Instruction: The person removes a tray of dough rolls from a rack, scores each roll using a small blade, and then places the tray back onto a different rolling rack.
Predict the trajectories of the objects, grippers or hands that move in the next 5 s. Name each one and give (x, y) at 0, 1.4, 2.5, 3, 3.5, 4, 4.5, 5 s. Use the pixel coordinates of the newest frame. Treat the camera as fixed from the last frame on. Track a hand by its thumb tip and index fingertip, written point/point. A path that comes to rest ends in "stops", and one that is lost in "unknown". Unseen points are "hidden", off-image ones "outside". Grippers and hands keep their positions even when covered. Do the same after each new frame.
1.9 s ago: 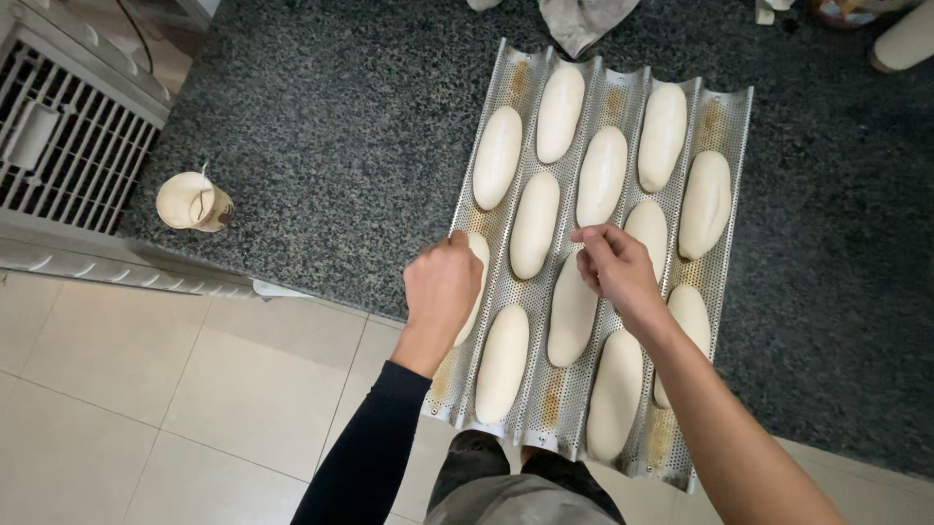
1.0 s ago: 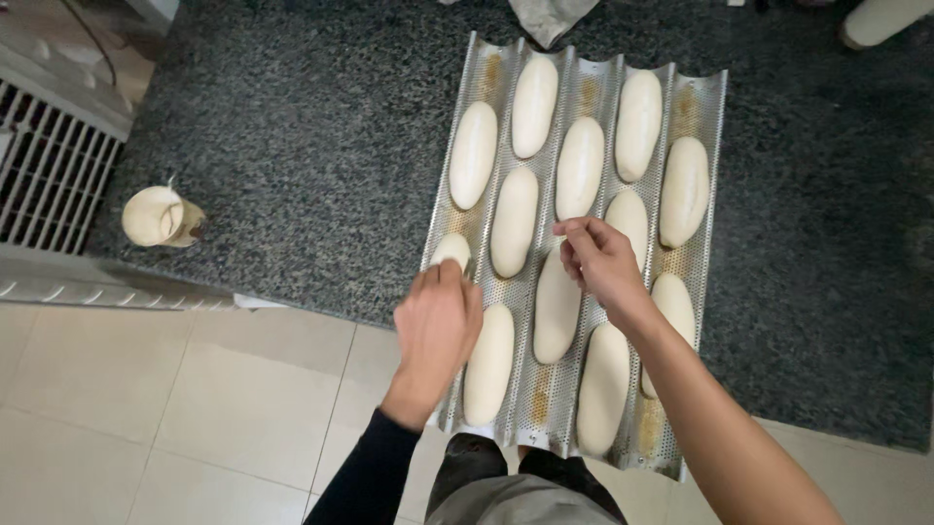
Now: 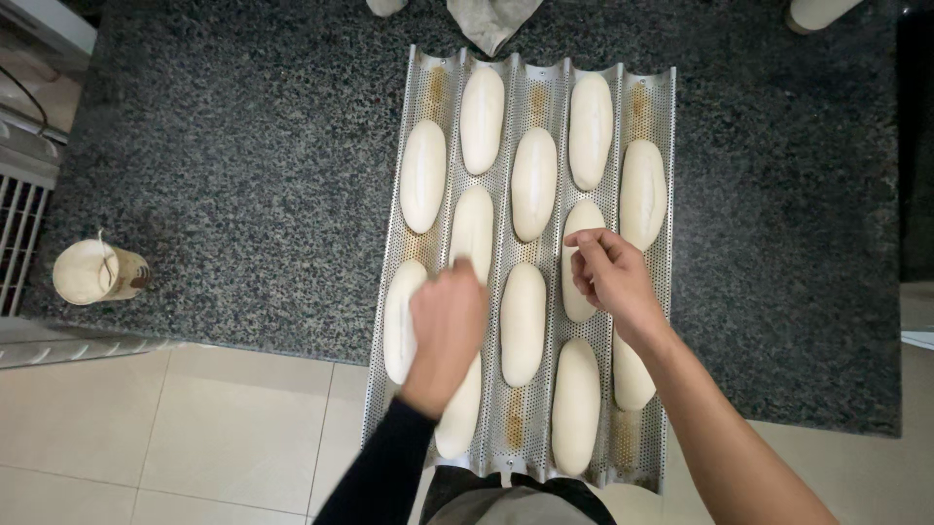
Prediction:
left hand: (474, 282)/(465, 281) (587, 201)/(578, 201) (366, 363)/(358, 373) (404, 335)/(394, 334) (396, 366)/(388, 363) (420, 382)/(410, 385) (465, 300)/(455, 301) (448, 331)/(443, 331)
right hand: (583, 235)/(566, 248) (657, 239)/(652, 218) (608, 243)/(610, 238) (518, 289)/(523, 285) (520, 299)/(521, 293) (526, 298)/(526, 293) (587, 303)/(591, 294) (606, 309)/(617, 283)

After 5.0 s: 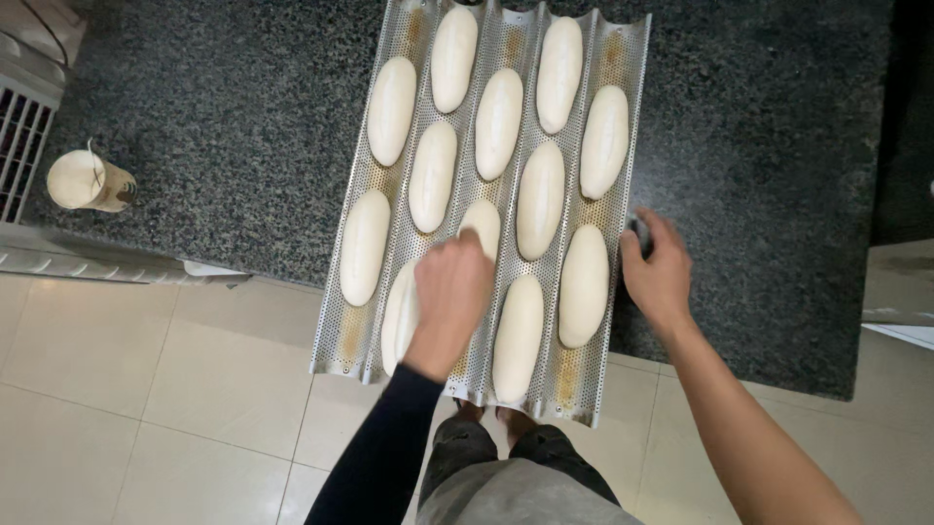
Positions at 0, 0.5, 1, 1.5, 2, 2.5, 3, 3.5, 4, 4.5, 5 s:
small razor blade: hidden hidden hidden hidden (648, 322) (579, 284) (569, 335) (559, 383) (348, 355) (218, 244) (193, 210)
left hand: (474, 257)/(470, 256) (503, 316)/(494, 315) (607, 240)/(596, 244) (641, 216)/(628, 218) (622, 336)/(611, 335) (556, 286)/(545, 294) (555, 269)/(550, 270) (546, 390)/(535, 397) (351, 352)/(346, 355) (228, 249)/(239, 253) (199, 226)/(212, 225)
right hand: (629, 236)/(639, 213) (624, 245)/(646, 215) (635, 238)/(658, 207) (646, 230)/(667, 197) (645, 227)/(665, 196) (639, 225)/(661, 193) (643, 222)/(667, 192) (641, 217)/(665, 184) (644, 164)/(645, 150) (401, 132)/(394, 131) (362, 125)/(357, 125)

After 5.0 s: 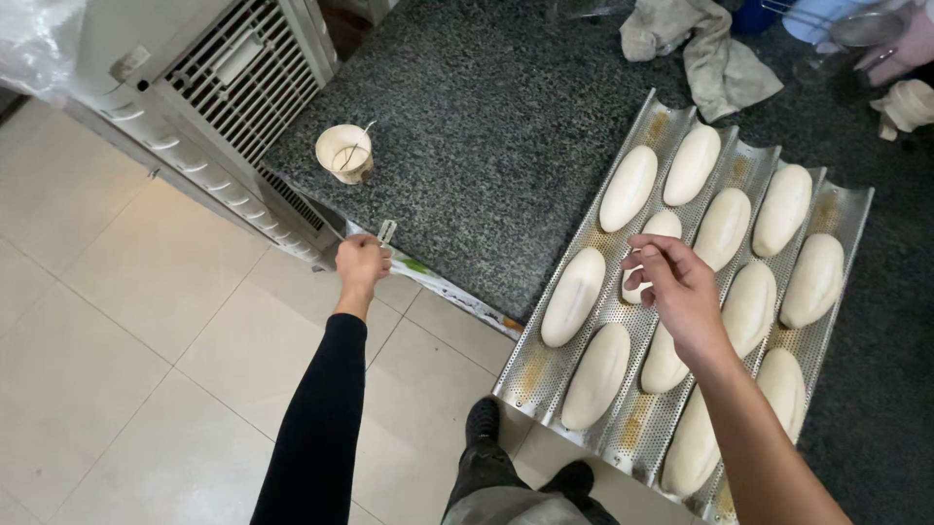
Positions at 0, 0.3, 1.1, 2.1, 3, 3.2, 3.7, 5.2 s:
perforated metal tray of dough rolls: (692, 296) (692, 296) (670, 281) (581, 326) outside outside outside outside
left hand: (370, 241)/(378, 243) (384, 247)/(384, 249) (502, 308)/(490, 309) (419, 252)/(424, 275) outside outside outside outside
right hand: (647, 250)/(631, 243) (691, 262)/(673, 252) (790, 433)/(774, 431) outside/(627, 505) outside outside outside outside

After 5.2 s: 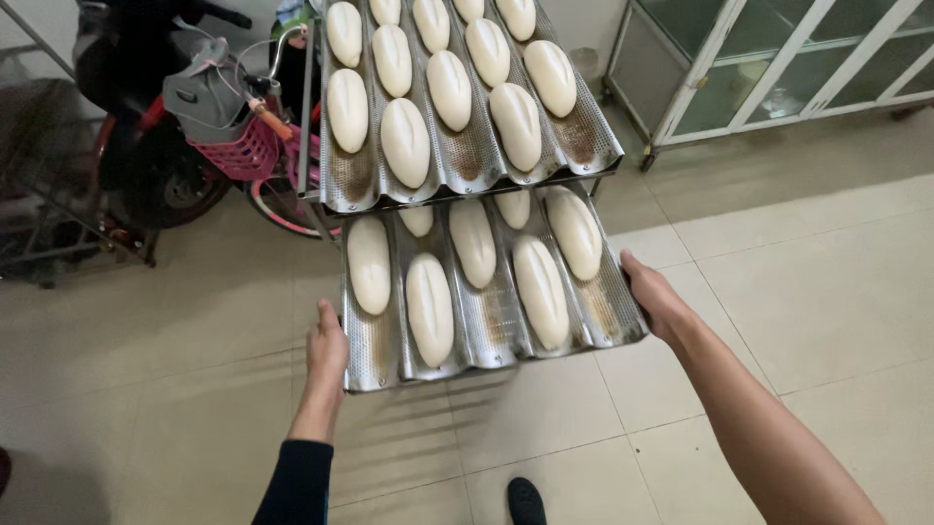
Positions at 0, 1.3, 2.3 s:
perforated metal tray of dough rolls: (470, 233) (471, 251) (531, 131)
left hand: (325, 304)/(345, 331) (346, 280)/(367, 282) (353, 254)/(355, 255)
right hand: (626, 255)/(604, 275) (601, 235)/(580, 233) (463, 230)/(462, 238)

